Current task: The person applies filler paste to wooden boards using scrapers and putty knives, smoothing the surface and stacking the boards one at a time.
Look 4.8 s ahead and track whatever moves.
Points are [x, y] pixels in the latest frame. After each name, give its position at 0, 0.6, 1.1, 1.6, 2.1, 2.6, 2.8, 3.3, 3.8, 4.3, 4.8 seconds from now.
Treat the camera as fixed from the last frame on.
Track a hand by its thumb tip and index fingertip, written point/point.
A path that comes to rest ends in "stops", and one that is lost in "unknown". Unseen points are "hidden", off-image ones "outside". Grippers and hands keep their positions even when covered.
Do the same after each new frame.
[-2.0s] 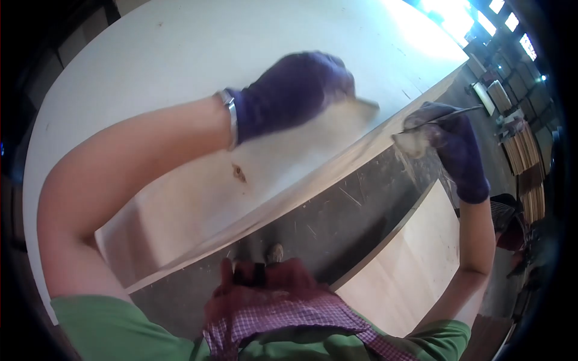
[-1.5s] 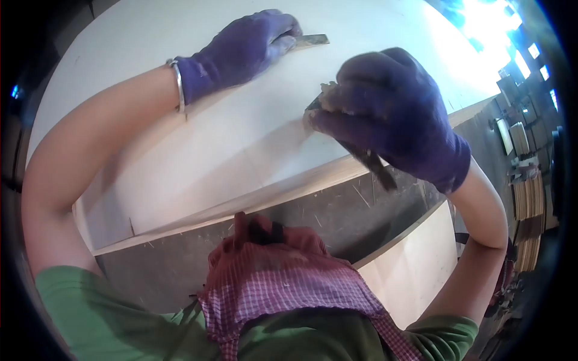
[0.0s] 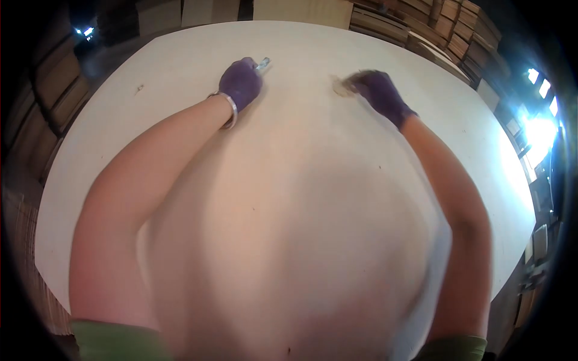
narrow metal scraper: [262, 65] [271, 199] [81, 138] [79, 139] [112, 97] [67, 209] [38, 228] [31, 238] [37, 247] [27, 240] [20, 235]
putty knife loaded with filler: [346, 83] [394, 114] [145, 77] [151, 76] [119, 130] [120, 131] [50, 209] [64, 313] [69, 338] [44, 283] [30, 254]
left hand: [259, 69]/[254, 70] [239, 177]/[245, 172] [76, 147]/[78, 146] [74, 150]/[77, 149] [109, 103]/[110, 104] [58, 201]/[62, 196] [40, 242]/[42, 237] [31, 245]/[34, 239] [36, 253]/[37, 247] [56, 320]/[54, 318] [22, 243]/[21, 239]
right hand: [352, 84]/[351, 83] [395, 112]/[384, 114] [145, 85]/[146, 81] [145, 81]/[156, 75] [112, 134]/[123, 135] [110, 126]/[122, 122] [46, 212]/[51, 199] [61, 305]/[54, 301] [70, 336]/[67, 326] [40, 288]/[48, 266] [31, 255]/[29, 246]

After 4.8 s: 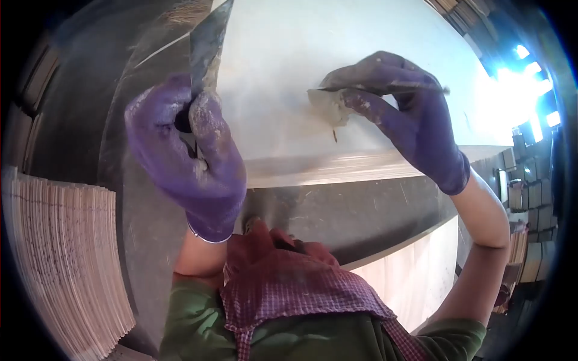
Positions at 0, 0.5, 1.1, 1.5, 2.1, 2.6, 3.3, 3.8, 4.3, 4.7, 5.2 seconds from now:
narrow metal scraper: [208, 54] [260, 33] [319, 49] [326, 240] [311, 274] [297, 294] outside outside hidden hidden hidden
putty knife loaded with filler: [357, 90] [458, 121] [463, 127] [361, 240] [330, 271] [302, 294] outside outside [241, 329] [254, 318] [256, 332]
pale plywood sheet: [414, 271] [414, 271] [414, 271] [414, 271] [414, 271] [414, 271] [414, 271] [414, 271] [414, 271] [292, 329] [333, 325]
left hand: [196, 93]/[183, 83] [252, 84]/[240, 68] [301, 88]/[287, 76] [324, 238]/[321, 232] [301, 272]/[313, 267] [283, 290]/[303, 274] outside outside [246, 300]/[243, 298] [250, 306]/[250, 301] [258, 311]/[253, 308]
right hand: [354, 92]/[334, 70] [459, 122]/[447, 104] [466, 125]/[462, 108] [358, 250]/[350, 242] [280, 293]/[281, 294] [293, 300]/[295, 299] outside outside [236, 324]/[239, 324] [255, 319]/[256, 315] [248, 328]/[251, 327]

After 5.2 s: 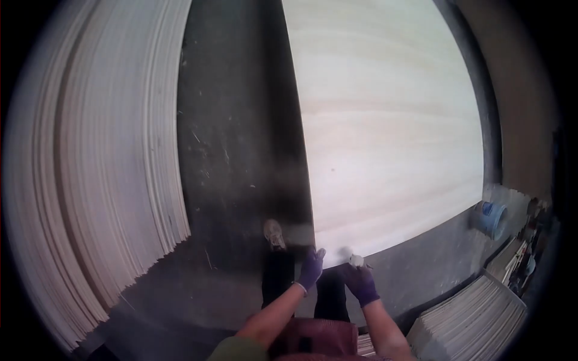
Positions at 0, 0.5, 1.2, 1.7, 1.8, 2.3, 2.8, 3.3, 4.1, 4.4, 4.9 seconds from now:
narrow metal scraper: hidden hidden [102, 324] [162, 260] [164, 266] hidden hidden hidden hidden hidden hidden
putty knife loaded with filler: [359, 263] [392, 283] [376, 277] hidden hidden hidden hidden hidden hidden hidden hidden
pale plywood sheet: [384, 117] [338, 45] [116, 147] hidden hidden hidden hidden hidden hidden hidden hidden
left hand: [322, 251]/[318, 254] [188, 288]/[189, 285] [103, 331]/[102, 325] [158, 264]/[168, 262] [160, 271]/[173, 271] [149, 305]/[157, 301] unknown
right hand: [346, 274]/[346, 269] [374, 289]/[375, 287] [356, 287]/[371, 263] outside unknown

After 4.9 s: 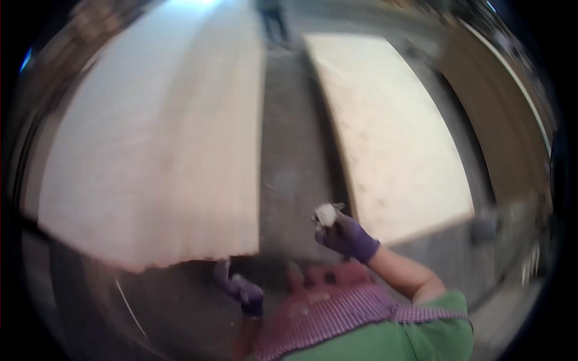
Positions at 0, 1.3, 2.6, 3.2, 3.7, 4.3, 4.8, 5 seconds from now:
narrow metal scraper: hidden [356, 240] hidden [366, 208] [373, 204] [384, 197] [333, 173] [334, 147]
putty knife loaded with filler: [328, 214] [382, 240] [365, 235] [379, 217] [388, 245] [387, 200] [356, 153] [352, 156]
left hand: [233, 275]/[221, 262] [359, 238]/[359, 242] [365, 201]/[365, 200] [364, 211]/[364, 210] [362, 249]/[363, 249] [383, 199]/[384, 190] [334, 175]/[333, 175] [333, 149]/[332, 150]
right hand: [332, 215]/[321, 213] [376, 240]/[380, 238] [366, 236]/[366, 232] [381, 218]/[381, 213] [388, 245]/[387, 244] [385, 200]/[379, 199] [358, 153]/[357, 151] [354, 159]/[351, 156]

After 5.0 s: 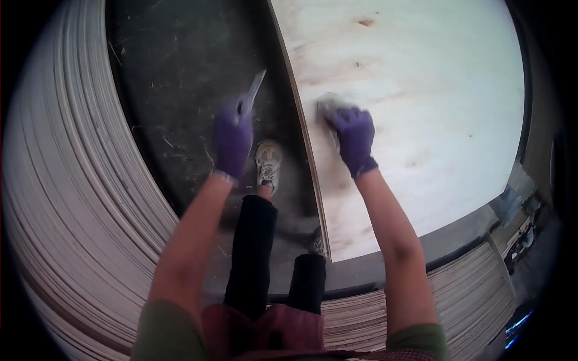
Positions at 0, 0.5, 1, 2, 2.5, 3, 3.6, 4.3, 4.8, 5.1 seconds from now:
narrow metal scraper: [256, 88] outside outside outside hidden hidden hidden outside outside outside
putty knife loaded with filler: [328, 113] outside outside outside outside hidden outside outside outside [377, 24]
knotty plywood sheet: [411, 99] [411, 99] [411, 99] [411, 99] [411, 99] [411, 99] [411, 99] [411, 99] [402, 72] [407, 75]
left hand: [250, 104]/[249, 98] outside outside outside outside outside unknown
right hand: [333, 123]/[325, 112] outside outside outside outside unknown

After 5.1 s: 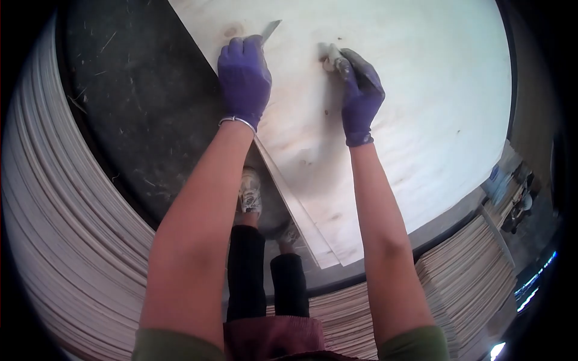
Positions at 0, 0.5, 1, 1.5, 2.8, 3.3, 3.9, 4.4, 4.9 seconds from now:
narrow metal scraper: [269, 32] [263, 41] [344, 79] [279, 274] [337, 359] [316, 272] hidden hidden outside
putty knife loaded with filler: [338, 59] [330, 121] [356, 233] [338, 295] [347, 341] [392, 304] [390, 321] [367, 305] [389, 331]
knotty plywood sheet: [379, 81] [375, 95] [385, 97] [385, 97] [385, 97] [390, 222] [384, 343] outside hidden
left hand: [260, 52]/[260, 40] [262, 52]/[263, 42] [320, 80]/[330, 76] [270, 282]/[270, 275] [342, 354]/[343, 351] [322, 271]/[317, 264] outside outside outside
right hand: [346, 64]/[344, 53] [334, 127]/[326, 115] [346, 237]/[345, 228] [335, 300]/[331, 290] [337, 347]/[336, 345] [393, 306]/[388, 300] [385, 324]/[386, 316] [366, 309]/[363, 300] [372, 337]/[379, 323]

